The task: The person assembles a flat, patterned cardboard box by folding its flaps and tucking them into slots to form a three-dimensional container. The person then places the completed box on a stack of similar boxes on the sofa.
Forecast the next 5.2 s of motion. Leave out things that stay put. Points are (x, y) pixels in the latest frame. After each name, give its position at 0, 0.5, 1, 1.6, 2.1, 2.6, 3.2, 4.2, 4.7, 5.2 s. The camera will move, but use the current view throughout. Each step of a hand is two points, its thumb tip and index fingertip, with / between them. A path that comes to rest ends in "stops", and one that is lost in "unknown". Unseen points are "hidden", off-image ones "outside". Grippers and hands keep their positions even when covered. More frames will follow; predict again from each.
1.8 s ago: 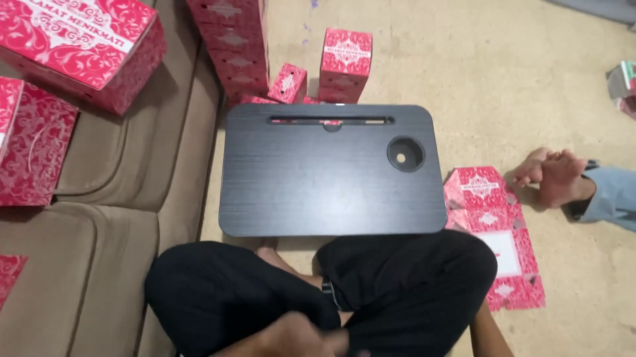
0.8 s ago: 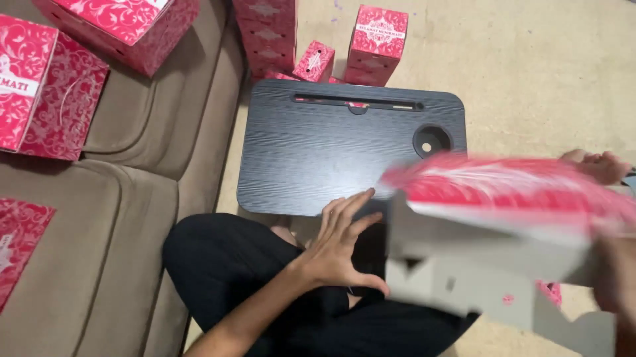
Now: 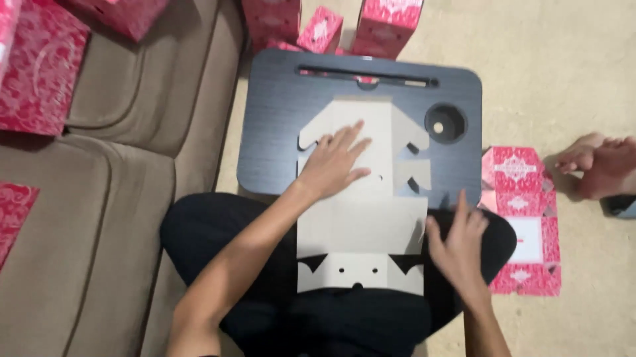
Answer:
flat pink patterned cardboard box blank: (362, 196) (361, 200) (360, 205) stops
left hand: (366, 177)/(370, 147) (370, 172)/(369, 148) (372, 166)/(367, 144) (367, 158)/(366, 143) (368, 158)/(364, 144) (369, 159)/(364, 142) (369, 157)/(361, 135) (353, 147)/(359, 133) (346, 152)/(357, 131) (355, 148)/(360, 131)
right hand: (423, 229)/(455, 196) (380, 134)/(386, 109) (382, 130)/(384, 107) (380, 134)/(383, 122) (377, 134)/(374, 118) (378, 134)/(374, 118) (370, 132)/(367, 117) (362, 129)/(358, 113) (356, 125)/(355, 114) (387, 139)/(383, 122)

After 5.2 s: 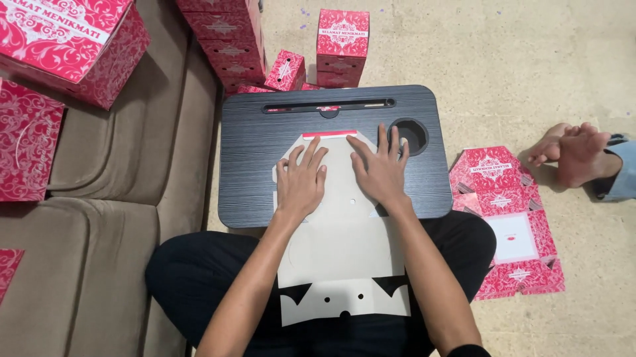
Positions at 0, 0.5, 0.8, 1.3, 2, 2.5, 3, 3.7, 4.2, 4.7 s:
left hand: (323, 168)/(327, 151) (323, 168)/(327, 152) (326, 169)/(327, 153) (329, 169)/(324, 150) (327, 165)/(327, 149) (329, 166)/(329, 149) (328, 174)/(344, 154) (335, 169)/(344, 160) stops
right hand: (352, 155)/(347, 140) (354, 154)/(349, 139) (367, 154)/(372, 141) (380, 151)/(377, 132) (354, 154)/(347, 149) (356, 135)/(362, 126) (357, 132)/(364, 122) (357, 160)/(371, 117) (360, 133)/(383, 102) (354, 150)/(382, 104)

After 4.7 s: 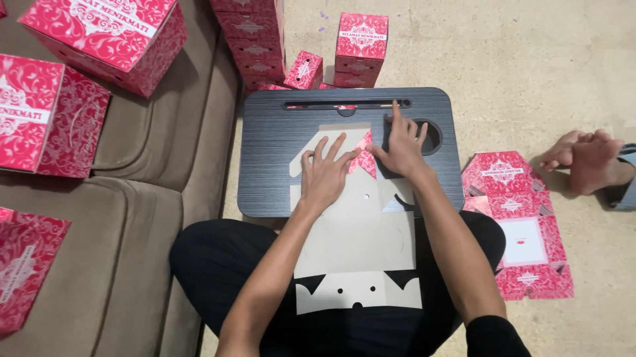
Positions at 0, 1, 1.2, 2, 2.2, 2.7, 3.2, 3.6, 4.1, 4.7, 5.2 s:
flat pink patterned cardboard box blank: (353, 213) (352, 214) (355, 214) (350, 213) (349, 213) (350, 214) (352, 214) (349, 212) (344, 210) stops
left hand: (348, 163)/(358, 156) (347, 163)/(357, 157) (346, 154)/(344, 133) (321, 149)/(321, 133) (291, 147)/(282, 142) (300, 146)/(295, 134) (337, 164)/(329, 144) (335, 160)/(332, 139) (326, 148)/(328, 136) (328, 165)/(325, 136) (326, 177)/(323, 138)
right hand: (368, 146)/(397, 102) (367, 173)/(380, 123) (358, 193)/(358, 183) (329, 183)/(350, 151) (328, 182)/(350, 152) (329, 183)/(350, 152) (338, 172)/(351, 151) (336, 172)/(341, 158) (336, 168)/(343, 157) stops

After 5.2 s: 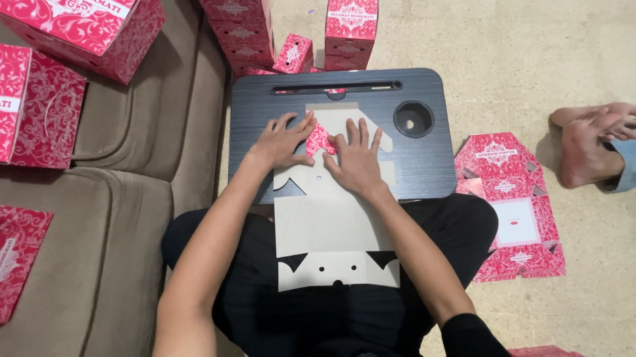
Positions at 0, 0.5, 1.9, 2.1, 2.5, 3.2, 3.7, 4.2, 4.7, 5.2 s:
flat pink patterned cardboard box blank: (334, 195) (333, 196) (334, 198) (333, 198) (334, 197) (334, 197) (332, 192) (341, 175) (341, 180) (340, 181)
left hand: (319, 164)/(316, 124) (314, 135)/(312, 119) (315, 164)/(310, 124) (320, 169)/(313, 125) (301, 151)/(298, 95) (296, 154)/(285, 129) (290, 147)/(283, 128) (282, 137)/(295, 134) (349, 169)/(356, 154) (353, 170)/(350, 157)
right hand: (324, 154)/(332, 143) (322, 155)/(329, 141) (323, 154)/(329, 142) (323, 154)/(329, 141) (322, 155)/(332, 135) (350, 148)/(336, 136) (360, 138)/(376, 107) (389, 135)/(376, 134) (384, 154)/(369, 157) (332, 122)/(335, 88)

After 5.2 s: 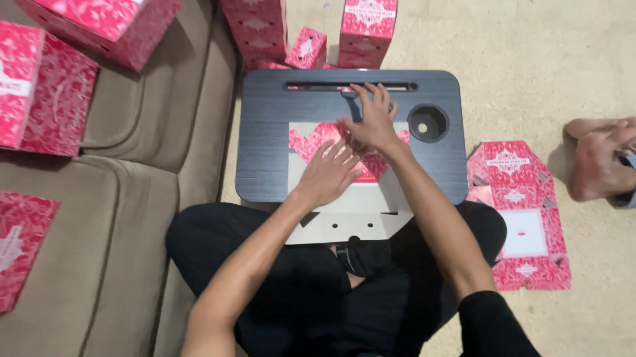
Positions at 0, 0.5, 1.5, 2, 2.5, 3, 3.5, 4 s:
left hand: (364, 171)/(361, 157) (365, 172)/(360, 158) (357, 168)/(357, 156) (356, 164)/(363, 146) (355, 164)/(367, 143) (356, 165)/(367, 143) (356, 166)/(361, 153) (360, 170)/(367, 145)
right hand: (345, 119)/(350, 85) (328, 124)/(354, 78) (320, 122)/(364, 75) (337, 121)/(391, 75) (359, 122)/(411, 82) (372, 124)/(410, 80) (316, 114)/(366, 72) (349, 121)/(399, 77)

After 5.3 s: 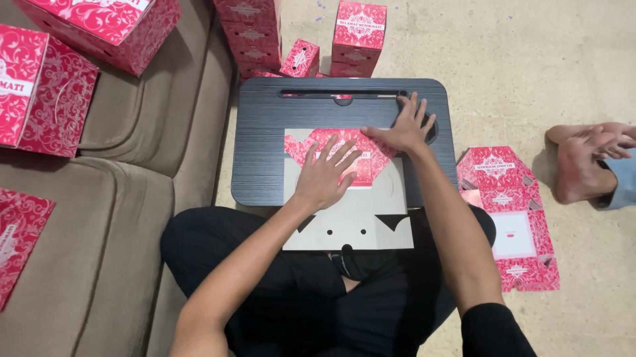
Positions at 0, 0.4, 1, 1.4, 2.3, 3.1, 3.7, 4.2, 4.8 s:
flat pink patterned cardboard box blank: (345, 185) (344, 187) (345, 185) (344, 165) stops
left hand: (355, 173)/(361, 153) (366, 183)/(361, 153) (367, 166)/(362, 145) (332, 84)/(351, 60) (365, 183)/(372, 159) (358, 168)/(357, 146) stops
right hand: (360, 131)/(399, 99) (374, 133)/(401, 102) (373, 194)/(408, 155) (377, 192)/(392, 156) (392, 159)/(404, 148) (369, 162)/(367, 144) (367, 131)/(392, 106) (365, 139)/(401, 99) (368, 162)/(392, 110)

